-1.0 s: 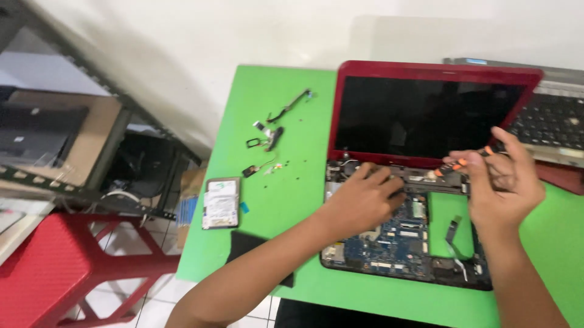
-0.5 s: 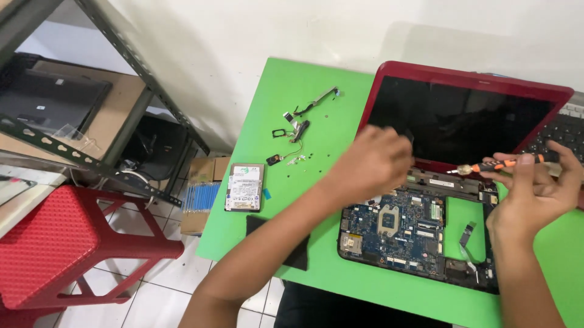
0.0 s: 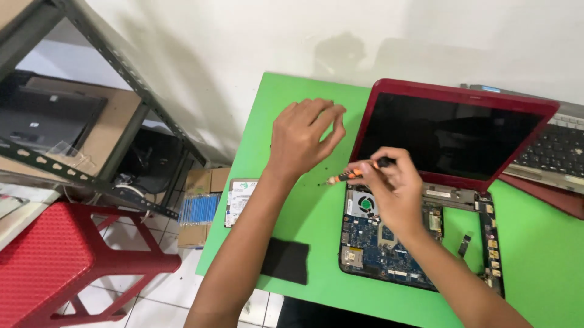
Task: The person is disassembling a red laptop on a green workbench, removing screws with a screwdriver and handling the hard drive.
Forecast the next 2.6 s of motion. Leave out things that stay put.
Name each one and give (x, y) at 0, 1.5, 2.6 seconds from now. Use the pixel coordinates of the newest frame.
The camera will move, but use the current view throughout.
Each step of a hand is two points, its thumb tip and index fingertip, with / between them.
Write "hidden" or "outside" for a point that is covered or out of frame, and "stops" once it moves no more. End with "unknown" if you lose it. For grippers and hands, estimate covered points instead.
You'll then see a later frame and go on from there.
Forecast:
orange and black screwdriver: (360, 171) (416, 205) (410, 226)
laptop hard drive with white label: (240, 201) (240, 201) (357, 172)
left hand: (339, 115)/(344, 110) (256, 149)/(253, 147) (341, 147)/(349, 161)
right hand: (362, 167)/(369, 157) (419, 173)/(421, 162) (382, 224)/(381, 182)

